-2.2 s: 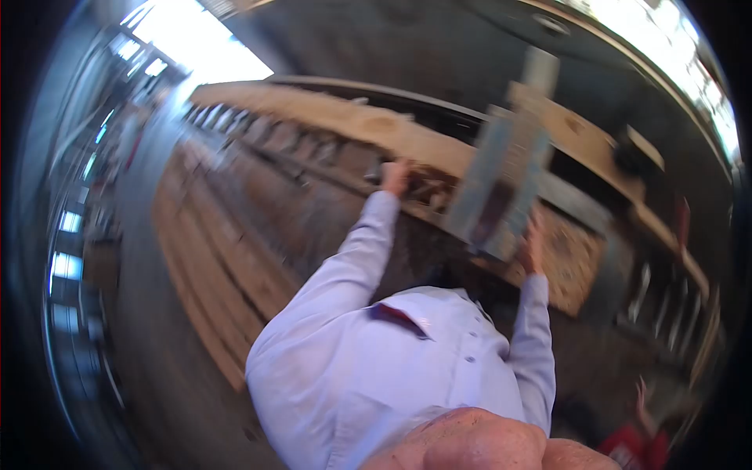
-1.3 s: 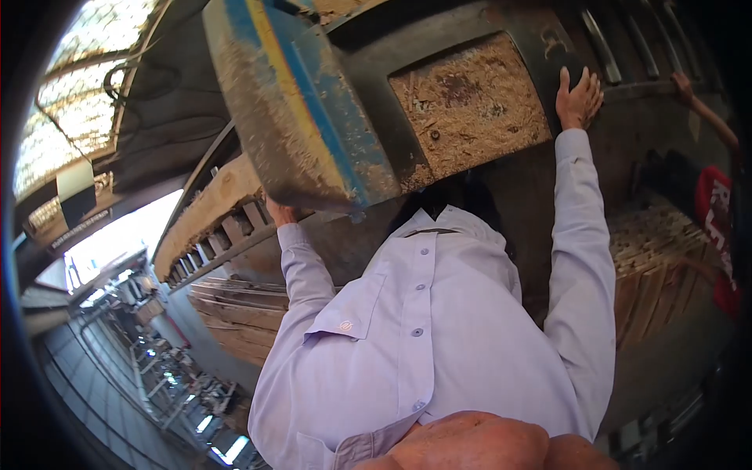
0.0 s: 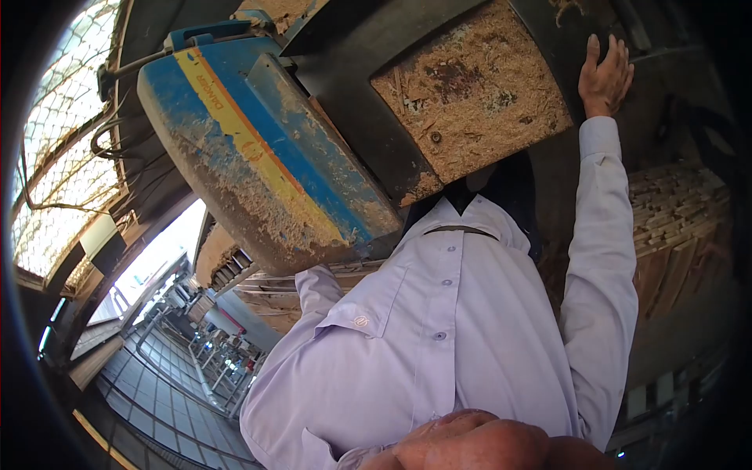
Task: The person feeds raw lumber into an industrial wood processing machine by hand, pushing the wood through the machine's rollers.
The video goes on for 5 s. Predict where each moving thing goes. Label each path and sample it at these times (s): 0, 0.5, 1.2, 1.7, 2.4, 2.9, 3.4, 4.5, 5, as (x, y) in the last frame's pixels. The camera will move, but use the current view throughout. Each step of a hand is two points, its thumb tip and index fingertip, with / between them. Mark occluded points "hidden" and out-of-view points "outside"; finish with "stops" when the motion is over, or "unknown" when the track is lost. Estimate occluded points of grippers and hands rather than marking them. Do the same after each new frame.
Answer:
long rough-edged wooden plank: (219, 244) (270, 191) (288, 189) (288, 187) (282, 188) (272, 191) (236, 212) (274, 201) (274, 201)
left hand: (245, 198)/(253, 196) (270, 218)/(281, 213) (281, 228)/(293, 218) (281, 226)/(293, 215) (279, 228)/(287, 219) (287, 218)/(300, 207) (277, 212)/(277, 203) (357, 275)/(369, 263) (361, 255)/(364, 251)
right hand: (591, 42)/(612, 34) (592, 65)/(617, 58) (609, 90)/(637, 85) (607, 92)/(633, 90) (596, 93)/(626, 82) (417, 129)/(421, 105) (342, 106)/(334, 104) (421, 251)/(419, 236) (425, 223)/(423, 207)

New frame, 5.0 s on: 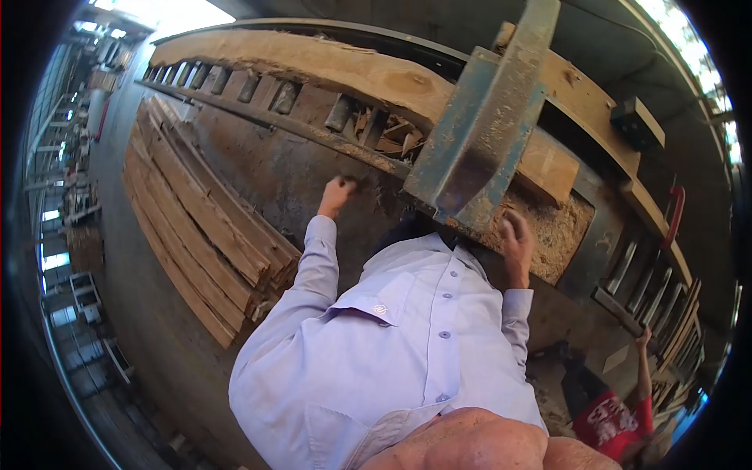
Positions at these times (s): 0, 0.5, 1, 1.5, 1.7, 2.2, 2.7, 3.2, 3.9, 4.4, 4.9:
long rough-edged wooden plank: (358, 74) (376, 63) (364, 63) (391, 57) (392, 62) (389, 71) (406, 50) (403, 65) (409, 67) (414, 67) (387, 63)
left hand: (353, 189)/(355, 189) (324, 88)/(329, 97) (359, 77)/(357, 83) (411, 85)/(419, 90) (414, 90)/(422, 95) (373, 81)/(377, 92) (365, 50)/(365, 59) (365, 61)/(364, 72) (364, 63)/(363, 74) (372, 62)/(370, 74) (364, 65)/(362, 77)
right hand: (503, 225)/(503, 216) (581, 242)/(597, 251) (591, 233)/(609, 245) (596, 211)/(608, 224) (600, 204)/(614, 218) (604, 222)/(618, 237) (604, 195)/(618, 211) (597, 199)/(612, 215) (597, 199)/(612, 215) (602, 200)/(616, 216) (585, 213)/(585, 216)

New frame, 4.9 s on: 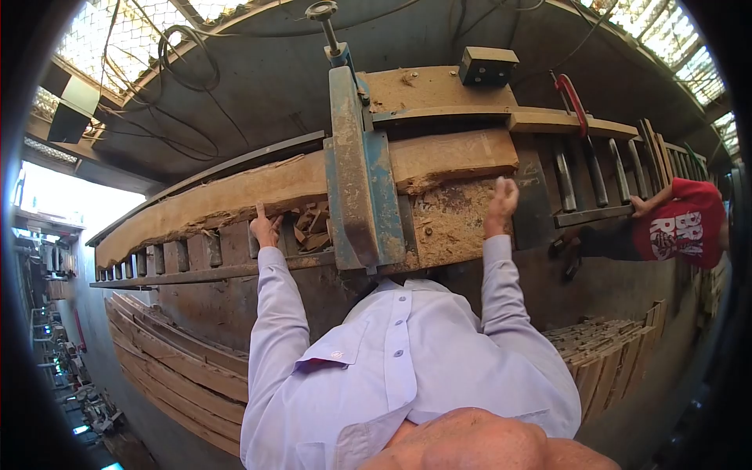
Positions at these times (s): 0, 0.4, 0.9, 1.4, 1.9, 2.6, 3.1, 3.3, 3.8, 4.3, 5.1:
long rough-edged wooden plank: (276, 186) (255, 193) (248, 189) (230, 192) (223, 197) (269, 186) (249, 186) (275, 168) (291, 176) (284, 186) (283, 194)
short narrow wood block: (452, 159) (454, 156) (497, 191) (568, 179) (584, 183) stops
left hand: (257, 203)/(264, 212) (257, 204)/(265, 212) (256, 199)/(262, 207) (252, 199)/(258, 207) (248, 203)/(254, 208) (281, 211)/(294, 223) (257, 199)/(266, 200) (280, 186)/(292, 188) (286, 195)/(293, 201) (264, 207)/(271, 216) (266, 217)/(275, 231)
right hand: (501, 177)/(506, 177) (457, 164)/(457, 171) (520, 191)/(517, 192) (575, 177)/(581, 176) (501, 201)/(514, 181) (515, 181)/(532, 173) (505, 160)/(528, 150) (511, 150)/(532, 141) (506, 158)/(525, 151) unknown

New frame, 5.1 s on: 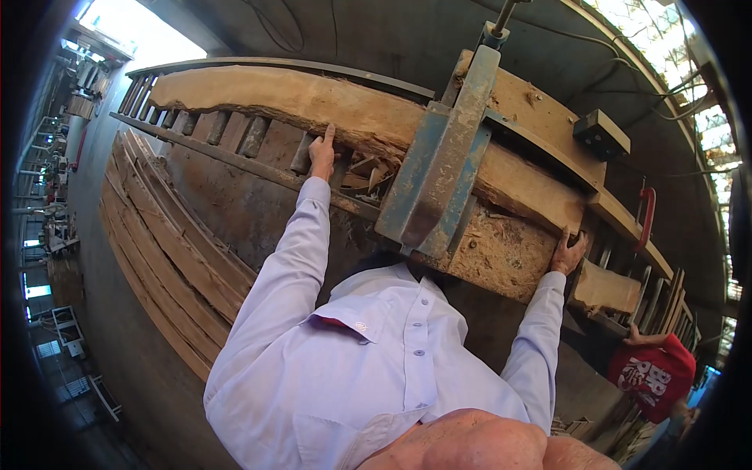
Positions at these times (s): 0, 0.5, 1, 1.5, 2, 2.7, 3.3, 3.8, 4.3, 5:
long rough-edged wooden plank: (364, 115) (346, 109) (334, 102) (332, 92) (335, 81) (312, 73) (323, 89) (335, 89) (373, 89) (379, 88)
short rough-edged wood block: hidden hidden (547, 202) (528, 182) (536, 213) (613, 281) (615, 289) (615, 289) (615, 289) hidden
left hand: (331, 126)/(330, 144) (351, 131)/(354, 145) (349, 126)/(350, 141) (335, 113)/(339, 126) (335, 102)/(338, 119) (339, 111)/(337, 106) (365, 129)/(373, 139) (331, 103)/(337, 108) unknown
right hand: (565, 229)/(582, 233) (582, 234)/(597, 236) (574, 249)/(572, 244) (531, 197)/(526, 199) (544, 228)/(542, 228) (583, 250)/(593, 251) (554, 240)/(571, 242) (560, 239)/(577, 241) (560, 219)/(582, 223) (567, 221)/(585, 226)

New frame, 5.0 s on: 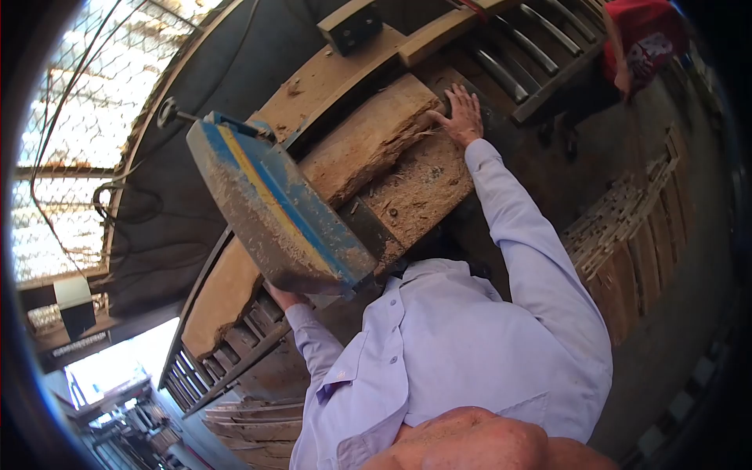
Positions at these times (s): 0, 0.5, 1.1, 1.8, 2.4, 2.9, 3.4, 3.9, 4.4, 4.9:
long rough-edged wooden plank: (239, 270) (241, 274) (240, 262) (256, 249) (260, 241) (253, 250) (246, 282) (239, 291) (237, 293) (241, 288)
wide splintered wood block: hidden hidden hidden hidden hidden hidden (373, 143) (364, 153) (421, 151) (444, 144)

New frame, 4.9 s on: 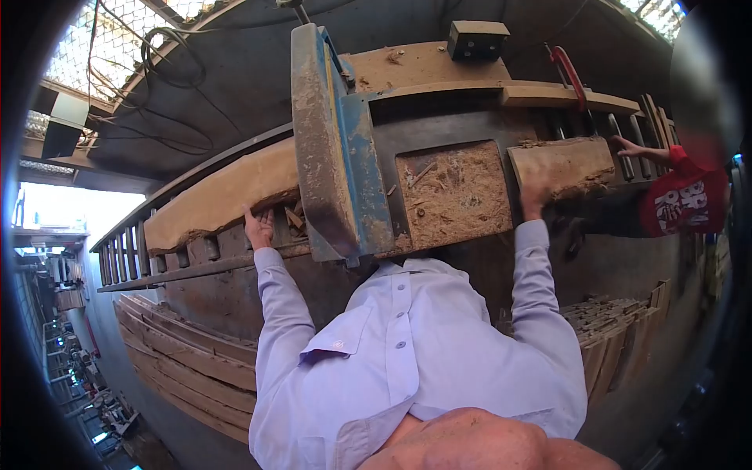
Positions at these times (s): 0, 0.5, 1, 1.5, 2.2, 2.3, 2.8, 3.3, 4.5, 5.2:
long rough-edged wooden plank: (229, 194) (232, 203) (279, 184) (272, 177) (295, 181) (298, 183) (378, 146) (384, 133) (300, 175) (305, 175)
wide splintered wood block: (563, 168) (591, 190) (591, 190) hidden hidden hidden hidden hidden hidden hidden
left hand: (244, 204)/(255, 205) (270, 202)/(278, 202) (254, 217)/(263, 218) (269, 201)/(272, 204) (287, 214)/(301, 214) (277, 215)/(289, 216) (261, 212)/(264, 205) (255, 196)/(268, 201) (257, 215)/(273, 217) (257, 216)/(273, 221)
right hand: (533, 166)/(540, 159) (500, 173)/(513, 157) (506, 157)/(525, 149) (496, 143)/(520, 135) (503, 151)/(521, 144) (509, 154)/(526, 145) (495, 149)/(512, 143) (491, 141)/(512, 134) (504, 149)/(524, 140) (502, 148)/(522, 138)

